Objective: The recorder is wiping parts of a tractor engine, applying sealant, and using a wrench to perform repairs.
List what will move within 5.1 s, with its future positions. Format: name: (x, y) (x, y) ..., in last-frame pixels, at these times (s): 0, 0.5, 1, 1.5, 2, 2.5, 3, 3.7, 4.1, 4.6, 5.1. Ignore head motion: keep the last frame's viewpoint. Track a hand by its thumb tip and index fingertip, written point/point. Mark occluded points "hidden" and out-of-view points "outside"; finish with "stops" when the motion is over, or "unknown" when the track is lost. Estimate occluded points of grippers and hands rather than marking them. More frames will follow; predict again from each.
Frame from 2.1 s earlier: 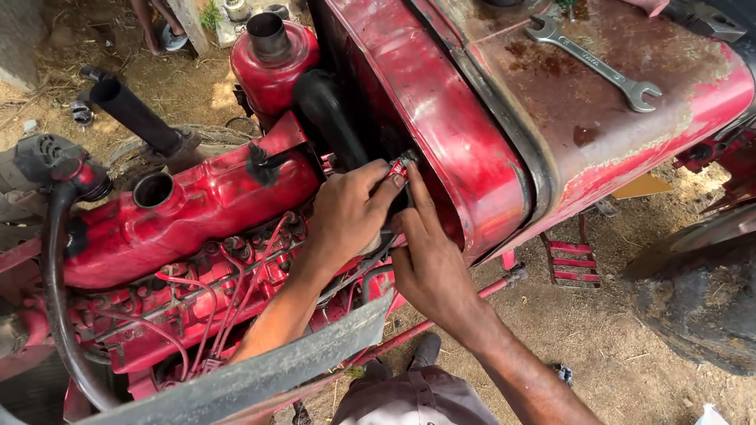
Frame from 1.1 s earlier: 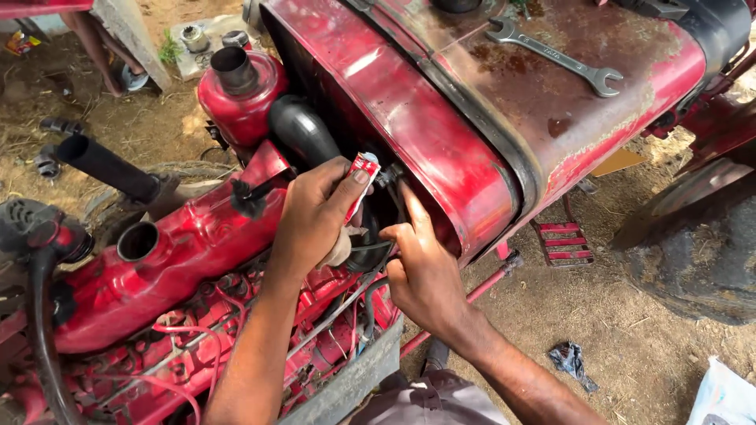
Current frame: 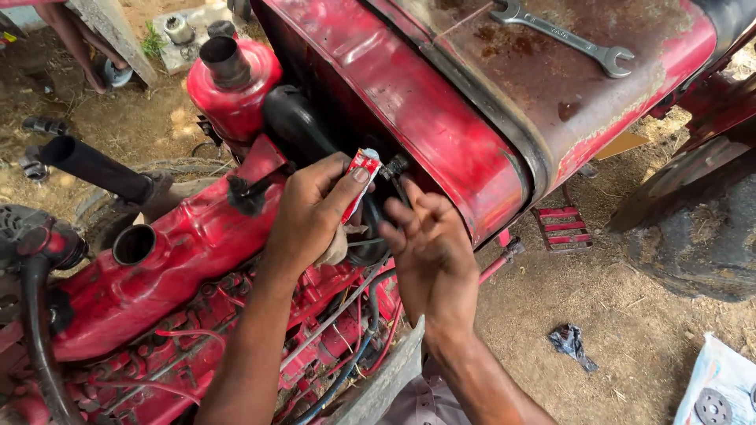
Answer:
red and white sealant tube: (360, 172) (353, 173) (354, 162) (352, 159) (354, 160) (362, 166) (390, 211) (379, 218) (370, 232) hidden hidden
small beige rag: (334, 247) (328, 248) (333, 241) (331, 241) (332, 241) (337, 245) (348, 276) (340, 303) (336, 316) (315, 364) (322, 359)
left hand: (361, 172)/(367, 188) (354, 172)/(361, 191) (354, 164)/(360, 182) (352, 160)/(357, 180) (355, 159)/(360, 179) (361, 168)/(368, 185) (389, 212)/(380, 220) (380, 221)/(368, 223) (357, 237)/(347, 240) (320, 319)/(314, 303) (328, 312)/(321, 297)
right hand: (428, 238)/(425, 201) (410, 248)/(409, 238) (380, 214)/(377, 177) (414, 251)/(406, 231) (410, 255)/(403, 224) (403, 261)/(387, 233) (421, 239)/(398, 204) (419, 257)/(400, 220) (395, 238)/(399, 161) (401, 209)/(402, 148) (387, 211)/(396, 147)

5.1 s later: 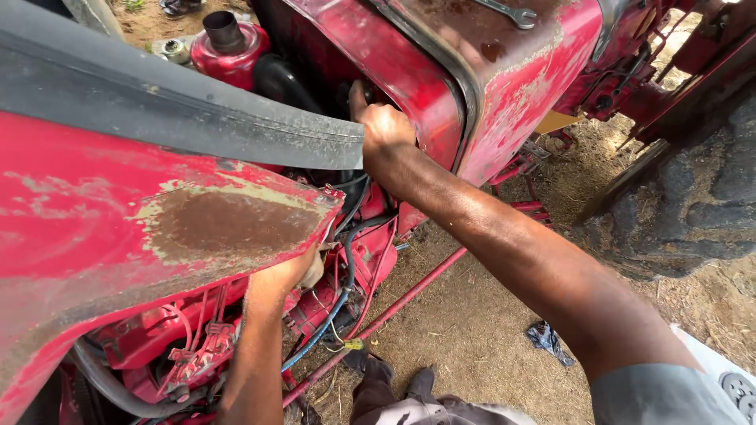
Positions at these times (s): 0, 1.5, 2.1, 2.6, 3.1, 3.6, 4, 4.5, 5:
red and white sealant tube: hidden (331, 218) (328, 204) (340, 210) (358, 184) hidden hidden hidden (351, 201)
small beige rag: (313, 270) (303, 288) (315, 271) (330, 263) (336, 250) hidden hidden hidden (334, 257)
left hand: (316, 227)/(309, 217) (315, 219)/(305, 217) (333, 201)/(332, 209) (332, 198)/(327, 181) (329, 204)/(324, 195) (348, 190)/(339, 185) (334, 188)/(320, 188) (342, 190)/(336, 180) (346, 202)/(343, 195)
right hand: (361, 133)/(363, 75) (349, 111)/(323, 101) (355, 133)/(345, 128) (381, 182)/(370, 150) (389, 193)/(372, 172) (379, 184)/(360, 160) (366, 107)/(356, 110) (331, 116)/(347, 101) (373, 142)/(379, 78)

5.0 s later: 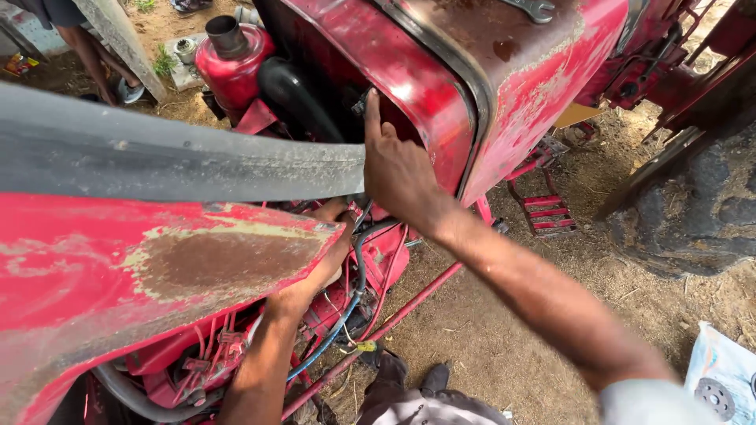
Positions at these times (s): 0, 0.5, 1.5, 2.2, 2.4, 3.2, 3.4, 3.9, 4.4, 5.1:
red and white sealant tube: (352, 217) (346, 226) (348, 235) (375, 237) (382, 235) (374, 238) (380, 238) (377, 236) (365, 232) (378, 222)
small beige rag: (333, 275) (327, 296) (326, 306) hidden hidden (355, 304) (362, 305) (359, 300) (348, 300) (359, 287)
left hand: (346, 219)/(344, 211) (339, 234)/(336, 234) (342, 243)/(333, 225) (373, 240)/(364, 248) (380, 238)/(374, 242) (371, 243)/(365, 249) (381, 242)/(373, 251) (375, 239)/(368, 246) (364, 237)/(361, 243) (378, 221)/(374, 234)
right hand: (376, 155)/(382, 90) (392, 144)/(381, 83) (383, 180)/(381, 147) (357, 146)/(358, 92) (366, 162)/(369, 94) (367, 168)/(372, 110) (356, 152)/(356, 100) (371, 162)/(374, 95) (376, 181)/(381, 130) (337, 142)/(363, 110)

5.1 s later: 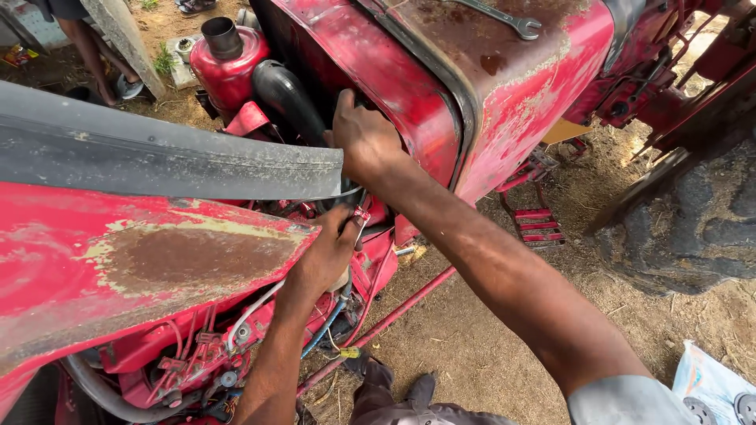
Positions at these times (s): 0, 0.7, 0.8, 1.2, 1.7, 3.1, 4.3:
red and white sealant tube: (360, 217) (348, 229) (345, 228) (359, 211) hidden (313, 119) (316, 125)
small beige rag: (339, 280) (328, 290) (327, 289) (345, 281) hidden (318, 172) (318, 181)
left hand: (360, 216)/(357, 229) (347, 229)/(343, 241) (344, 225)/(343, 232) (360, 217)/(367, 216) (345, 208)/(332, 210) (311, 115)/(311, 128) (314, 121)/(315, 136)
right hand: (325, 138)/(351, 108) (352, 179)/(377, 135) (359, 187)/(374, 152) (377, 214)/(368, 202) (373, 199)/(361, 189) (372, 78)/(363, 82) (381, 97)/(351, 78)

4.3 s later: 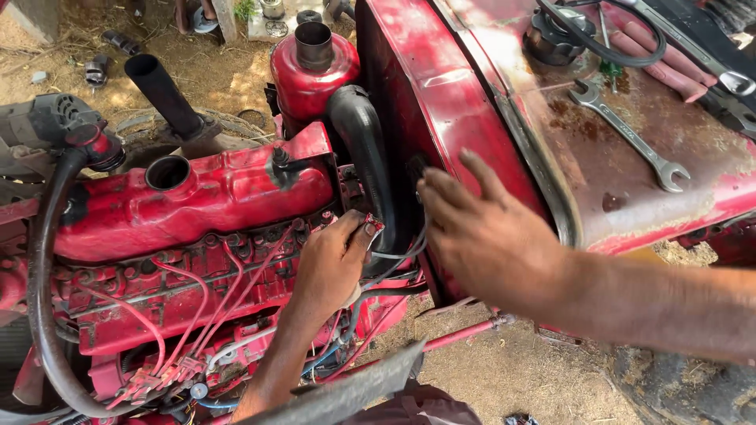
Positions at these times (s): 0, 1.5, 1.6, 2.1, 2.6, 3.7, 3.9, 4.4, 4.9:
red and white sealant tube: (372, 228) (356, 244) (357, 245) (348, 242) (323, 246) (314, 249) stops
small beige rag: (352, 295) (320, 314) (320, 314) (312, 306) (288, 310) (278, 310) stops
left hand: (371, 227)/(366, 237) (357, 246)/(352, 250) (356, 245)/(350, 250) (348, 242)/(347, 244) (324, 242)/(324, 248) (311, 243)/(312, 253) (312, 244)/(310, 256) (311, 245)/(309, 255) (312, 243)/(307, 251)
right hand: (457, 243)/(430, 203) (410, 254)/(440, 205) (403, 254)/(439, 204) (374, 238)/(437, 199) (388, 275)/(421, 222) (427, 244)/(417, 207) (427, 250)/(417, 210) (397, 235)/(404, 195) (402, 254)/(403, 209)

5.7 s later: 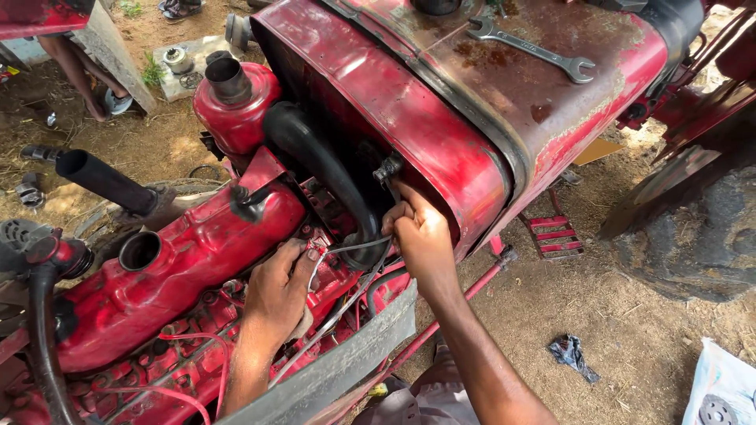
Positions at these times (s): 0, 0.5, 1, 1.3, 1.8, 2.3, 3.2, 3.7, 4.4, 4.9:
red and white sealant tube: (317, 254) (327, 255) (390, 236) (400, 234) (383, 244) (366, 241) hidden hidden (402, 259) (410, 260)
left hand: (313, 252)/(310, 257) (326, 253)/(323, 263) (387, 234)/(382, 237) (397, 236)/(388, 242) (380, 248)/(373, 246) (366, 246)/(358, 242) (366, 249)/(357, 253) (356, 249)/(349, 250) (401, 263)/(399, 261) (409, 272)/(396, 271)
right hand: (401, 221)/(393, 182) (402, 226)/(392, 200) (418, 257)/(403, 234) (421, 263)/(406, 233) (413, 227)/(404, 186) (392, 208)/(400, 170) (403, 227)/(401, 179) (399, 231)/(398, 175) (427, 274)/(421, 247) (437, 291)/(415, 259)

